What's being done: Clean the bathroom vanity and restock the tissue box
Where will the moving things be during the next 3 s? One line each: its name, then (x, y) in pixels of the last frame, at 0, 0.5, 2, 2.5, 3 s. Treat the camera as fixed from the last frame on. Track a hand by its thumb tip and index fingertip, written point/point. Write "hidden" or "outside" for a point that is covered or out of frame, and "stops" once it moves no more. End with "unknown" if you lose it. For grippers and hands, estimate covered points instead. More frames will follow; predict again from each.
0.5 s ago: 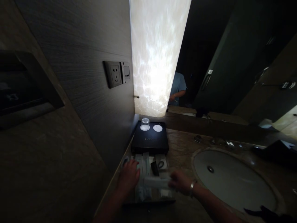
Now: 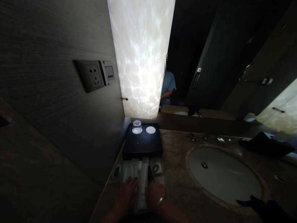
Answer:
purple cleaning cloth: (262, 208) (262, 208) (262, 208) (274, 208) (242, 146)
bunch of white toiletry packets: (144, 180) (140, 171) hidden hidden hidden
dark comb packet: (150, 175) (147, 164) hidden hidden hidden
left hand: (131, 195)/(139, 183) (140, 189)/(143, 178) unknown
right hand: (149, 186)/(151, 185) (147, 174)/(149, 173) (199, 188)/(201, 180) (263, 197)/(264, 186) (250, 149)/(249, 140)

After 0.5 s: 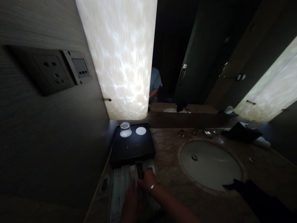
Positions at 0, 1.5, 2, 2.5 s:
purple cleaning cloth: (248, 193) (248, 193) (253, 186) (226, 136)
right hand: (140, 182)/(143, 180) (193, 184)/(195, 176) (244, 180)/(244, 170) (231, 139)/(231, 131)

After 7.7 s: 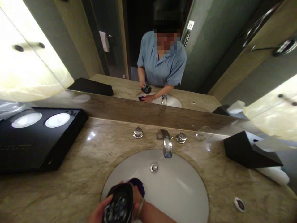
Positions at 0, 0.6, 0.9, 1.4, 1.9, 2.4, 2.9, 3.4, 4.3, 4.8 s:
purple cleaning cloth: (137, 187) (168, 190) (171, 176) (153, 177) (165, 176) (172, 168) (164, 177) (166, 181) (166, 176) (172, 172)
black soap dish: hidden (166, 160) (158, 164) hidden hidden hidden hidden (160, 164) stops
right hand: (121, 211)/(117, 196) (168, 182)/(169, 171) (169, 170)/(167, 162) (156, 164)/(153, 162) (169, 171)/(166, 168) (161, 159)/(159, 154) (157, 169)/(155, 165) (159, 167)/(158, 162) (171, 165)/(172, 160) (170, 168)/(166, 159)

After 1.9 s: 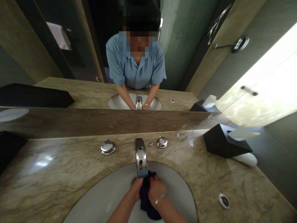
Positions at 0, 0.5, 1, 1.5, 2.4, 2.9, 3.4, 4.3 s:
purple cleaning cloth: (149, 197) (155, 185) (146, 201) (148, 205) (148, 199) (155, 192) stops
black soap dish: hidden hidden hidden (138, 188) (139, 188) (139, 184) (201, 153) (201, 158)
left hand: (148, 169)/(152, 175) (138, 171)/(143, 170) (139, 172)/(141, 177) (141, 175)/(143, 177) (137, 172)/(144, 175) (137, 177)/(136, 177) (145, 163)/(145, 168) (141, 178)/(143, 174)
right hand: (153, 189)/(150, 185) (142, 176)/(140, 170) (138, 192)/(135, 186) (140, 189)/(138, 181) (154, 181)/(155, 173) (152, 187)/(148, 175) (205, 155)/(202, 156) (135, 188)/(138, 191)

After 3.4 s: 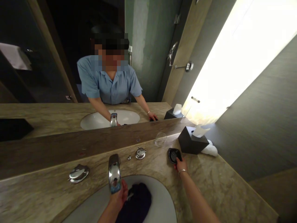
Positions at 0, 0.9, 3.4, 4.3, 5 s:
purple cleaning cloth: (137, 201) (137, 201) hidden outside (146, 207)
clear drinking glass: (161, 139) hidden hidden outside outside
left hand: (124, 181)/(124, 186) (117, 196)/(121, 192) (101, 202)/(103, 198) outside unknown
right hand: (178, 157)/(177, 158) (111, 209)/(115, 213) (101, 130)/(102, 125) outside/(126, 222) outside/(145, 219)

